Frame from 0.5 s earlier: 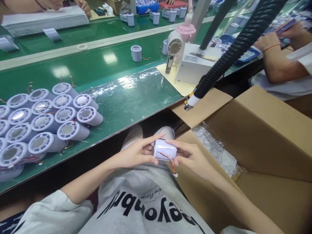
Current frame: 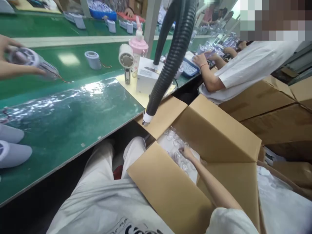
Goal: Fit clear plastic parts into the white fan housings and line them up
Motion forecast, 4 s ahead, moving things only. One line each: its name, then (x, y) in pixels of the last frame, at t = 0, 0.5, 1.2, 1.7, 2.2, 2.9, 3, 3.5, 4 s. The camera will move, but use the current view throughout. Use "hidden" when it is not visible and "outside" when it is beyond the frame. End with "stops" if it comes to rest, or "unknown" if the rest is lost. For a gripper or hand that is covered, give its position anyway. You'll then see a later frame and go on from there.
white fan housing with wires: (60, 130) (3, 68) stops
white fan housing with wires: outside outside (98, 176) (111, 173) (119, 174) (117, 186) (117, 188) (132, 149) (140, 136)
clear plastic insert: hidden hidden (113, 190) (127, 167) (134, 169) (133, 181) (133, 182) (141, 153) (147, 141)

